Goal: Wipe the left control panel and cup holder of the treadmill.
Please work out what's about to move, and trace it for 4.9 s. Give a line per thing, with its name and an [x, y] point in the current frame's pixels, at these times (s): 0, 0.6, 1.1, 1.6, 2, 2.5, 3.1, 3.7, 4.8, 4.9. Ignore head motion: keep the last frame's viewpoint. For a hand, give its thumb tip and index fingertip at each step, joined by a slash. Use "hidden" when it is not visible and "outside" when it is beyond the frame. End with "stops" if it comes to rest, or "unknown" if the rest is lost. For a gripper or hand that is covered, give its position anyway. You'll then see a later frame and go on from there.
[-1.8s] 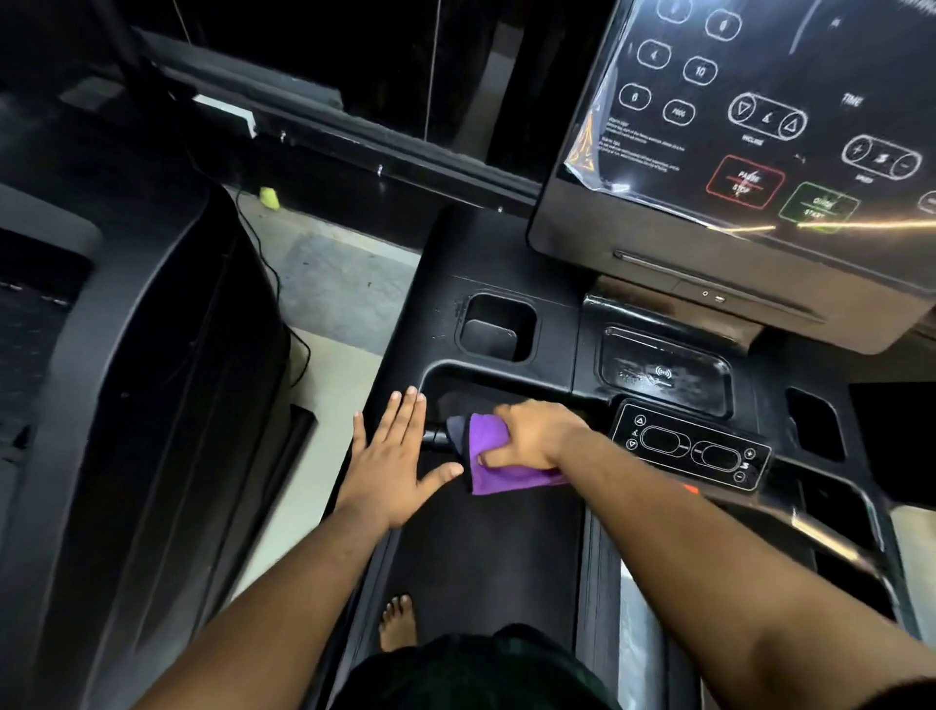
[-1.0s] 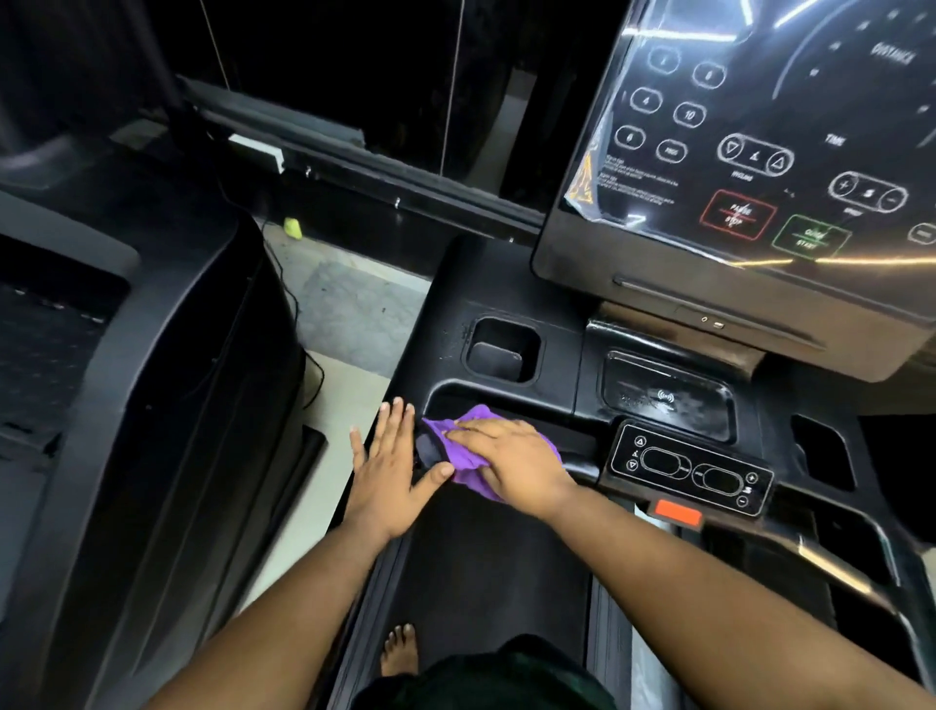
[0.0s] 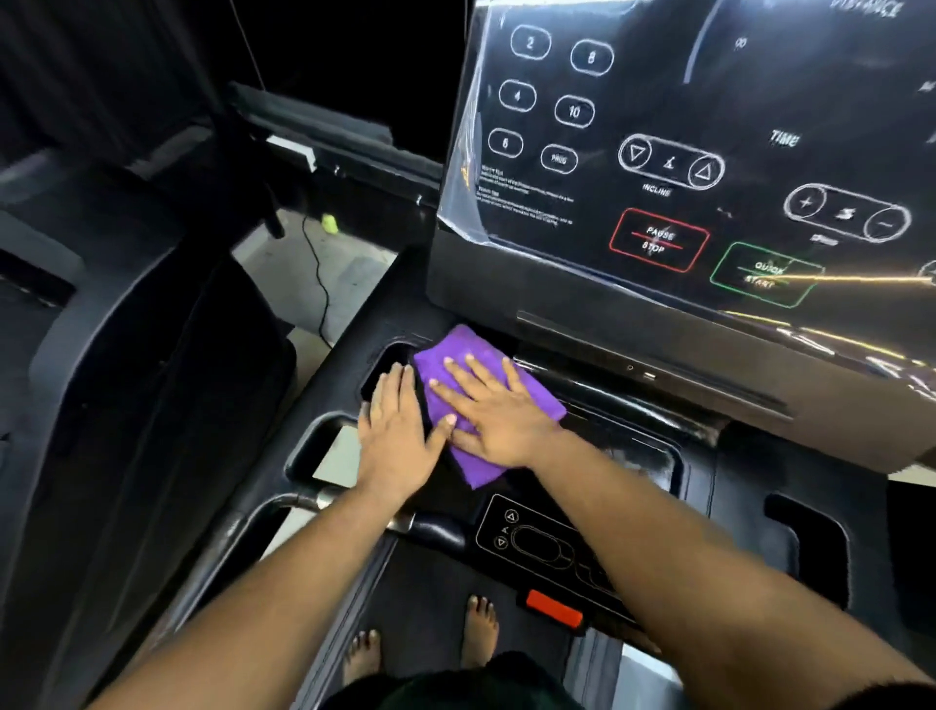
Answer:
purple and black towel: [480, 398] [520, 403] [474, 386] [396, 341] [365, 401] [400, 400] [446, 367] [429, 390] [400, 417] [398, 413]
left hand: [450, 413]/[405, 367] [486, 440]/[452, 379] [421, 429]/[389, 376] [330, 414]/[293, 371] [309, 426]/[282, 380] [326, 421]/[304, 369] [339, 425]/[322, 372] [333, 423]/[320, 373] [325, 412]/[316, 370] [318, 413]/[313, 371]
right hand: [450, 433]/[438, 379] [483, 441]/[469, 392] [441, 419]/[432, 365] [348, 367]/[353, 326] [342, 428]/[328, 388] [333, 425]/[390, 406] [408, 433]/[424, 381] [354, 413]/[415, 427] [390, 431]/[402, 390] [407, 428]/[397, 394]

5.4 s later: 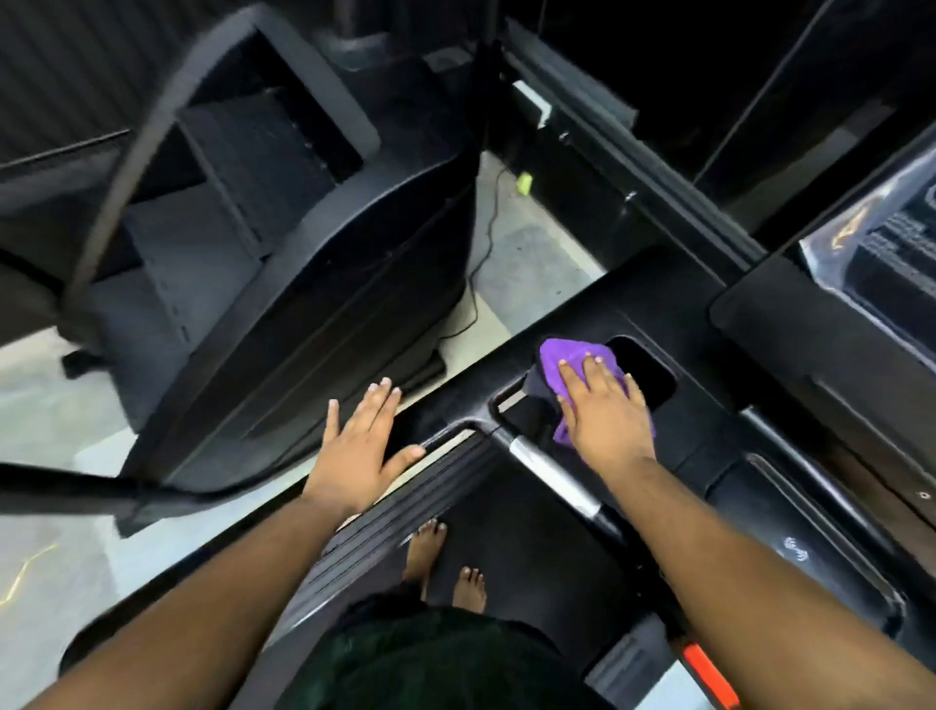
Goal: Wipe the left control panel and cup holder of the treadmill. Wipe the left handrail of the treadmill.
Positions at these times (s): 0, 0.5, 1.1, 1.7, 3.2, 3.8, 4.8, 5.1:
purple and black towel: [582, 384] [498, 382] [384, 465] [434, 459] [371, 500] [413, 473] [256, 582] [273, 585]
left hand: [419, 444]/[395, 387] [368, 512]/[350, 445] [300, 535]/[314, 476] [309, 531]/[328, 481] [301, 541]/[330, 482] [304, 558]/[322, 476] [149, 626]/[200, 546] [162, 628]/[206, 553]
right hand: [565, 395]/[568, 361] [513, 379]/[515, 348] [365, 479]/[396, 464] [406, 440]/[431, 439] [366, 498]/[377, 480] [398, 456]/[422, 452] [239, 571]/[262, 550] [254, 567]/[284, 550]

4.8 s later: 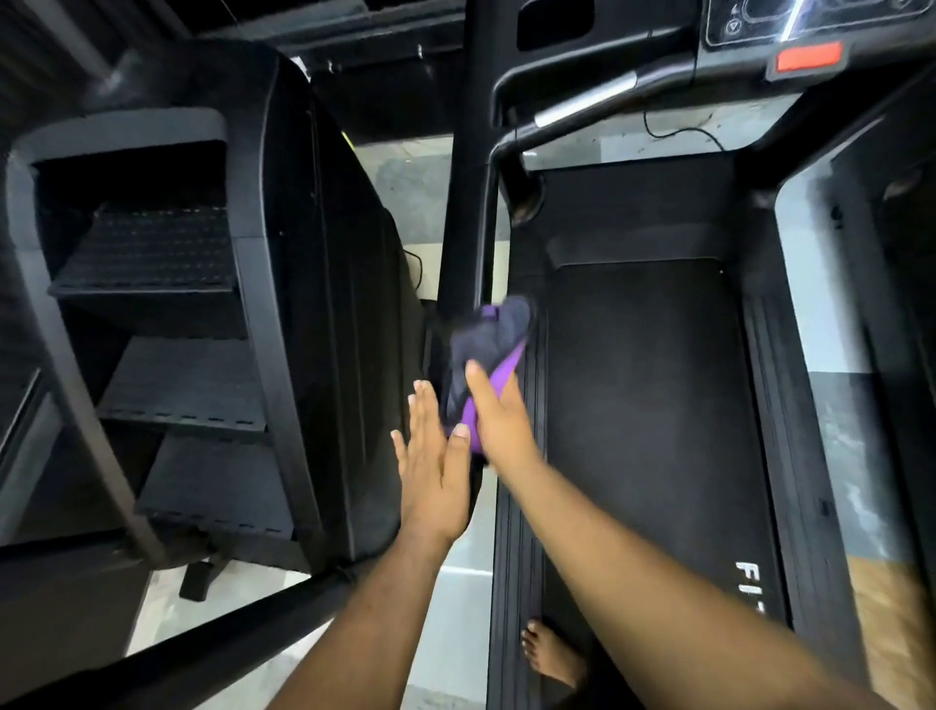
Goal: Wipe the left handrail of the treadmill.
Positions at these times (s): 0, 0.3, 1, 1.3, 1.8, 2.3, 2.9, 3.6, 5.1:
purple and black towel: [487, 366] [499, 383] [493, 389] [473, 553] outside outside outside [442, 453] [451, 414]
left hand: [456, 429]/[426, 384] [465, 424]/[434, 379] [459, 433]/[429, 377] [449, 597]/[421, 489] outside outside [296, 695]/[305, 674] [410, 404]/[423, 380] [434, 292]/[459, 264]
right hand: [468, 365]/[466, 352] [474, 377]/[479, 367] [465, 396]/[460, 382] [446, 550]/[431, 534] outside outside outside [406, 441]/[410, 387] [414, 464]/[422, 398]

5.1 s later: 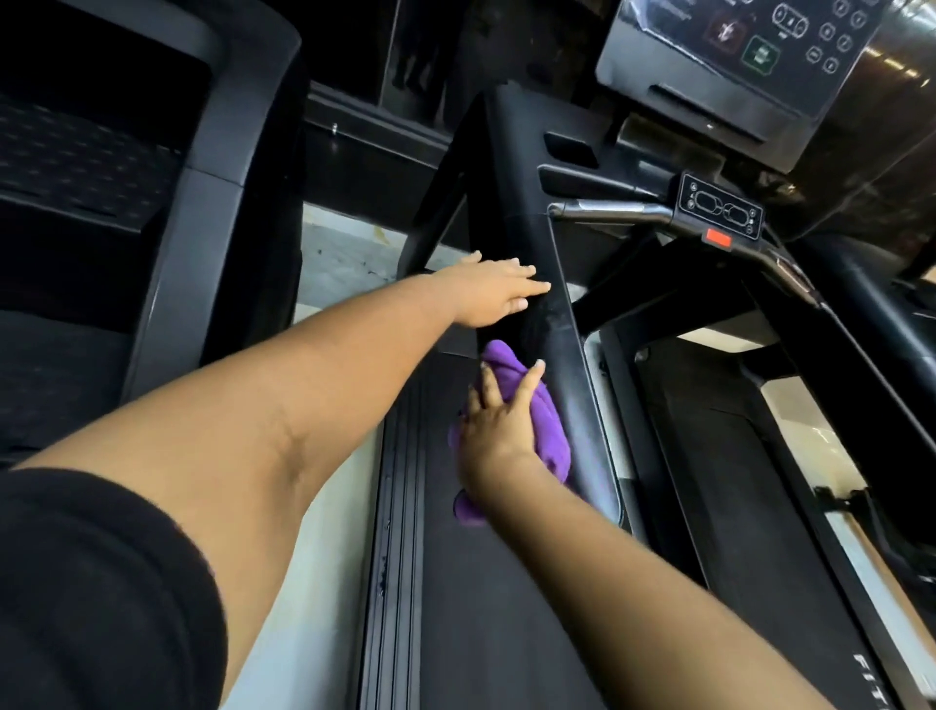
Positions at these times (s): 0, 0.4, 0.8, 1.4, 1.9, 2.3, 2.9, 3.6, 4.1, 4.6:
purple and black towel: [515, 427] [548, 433] [550, 412] [533, 326] [531, 336] [513, 358] [562, 467] [537, 291] [501, 283] [516, 239]
left hand: [518, 298]/[542, 281] [512, 298]/[536, 278] [516, 261]/[539, 245] [516, 223]/[536, 210] [524, 225]/[539, 213] [512, 231]/[526, 215] [527, 306]/[542, 283] [532, 208]/[546, 192] [496, 171]/[508, 158] [490, 163]/[501, 153]
right hand: [459, 489]/[463, 412] [507, 422]/[519, 352] [498, 412]/[506, 349] [509, 311]/[526, 258] [498, 343]/[504, 290] [460, 381]/[463, 338] [523, 490]/[527, 414] [505, 272]/[523, 230] [459, 301]/[457, 270] [487, 242]/[492, 205]

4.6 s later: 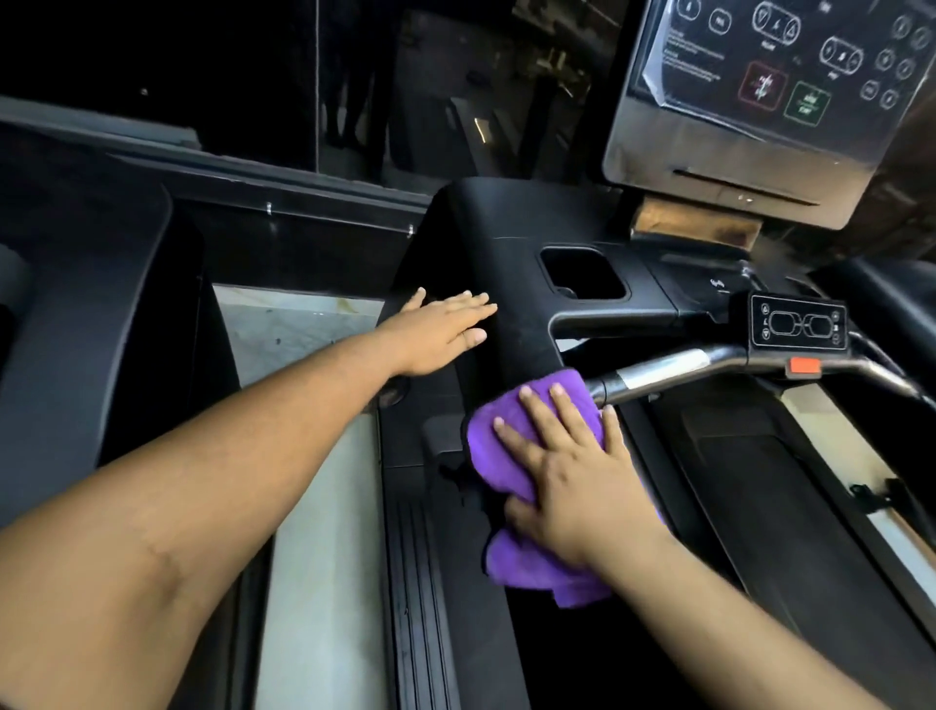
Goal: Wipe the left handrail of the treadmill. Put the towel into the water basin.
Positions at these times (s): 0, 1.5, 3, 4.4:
purple and black towel: [550, 483] [495, 341] [577, 412] outside
left hand: [479, 330]/[490, 302] [483, 225]/[501, 213] [588, 326]/[634, 305] unknown
right hand: [508, 500]/[501, 418] [453, 364]/[459, 311] [555, 406]/[591, 379] outside

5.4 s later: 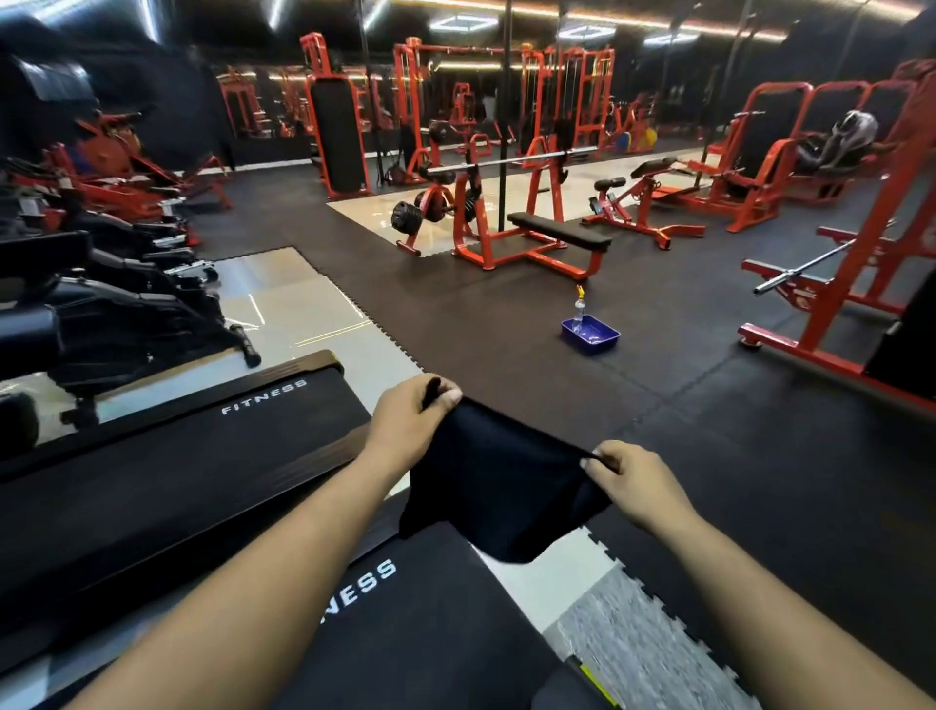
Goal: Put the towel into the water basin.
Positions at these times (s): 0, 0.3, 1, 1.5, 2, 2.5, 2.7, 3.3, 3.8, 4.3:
purple and black towel: [500, 477] [611, 468] [706, 397] [732, 338] [760, 287] [722, 224] [702, 235] [671, 235] [638, 254] [606, 274]
left hand: [454, 392]/[457, 397] [549, 385]/[549, 402] [710, 381]/[710, 359] [732, 315]/[741, 300] [742, 268]/[744, 256] [718, 228]/[713, 233] [703, 224]/[698, 227] [662, 237]/[656, 230] [628, 252]/[629, 254] [601, 278]/[600, 278]
right hand: [585, 460]/[601, 478] [659, 409]/[674, 429] [722, 357]/[715, 371] [768, 335]/[763, 310] [780, 274]/[785, 268] [737, 180]/[743, 177] [710, 219]/[705, 228] [683, 237]/[678, 230] [648, 251]/[644, 252] [620, 274]/[618, 273]

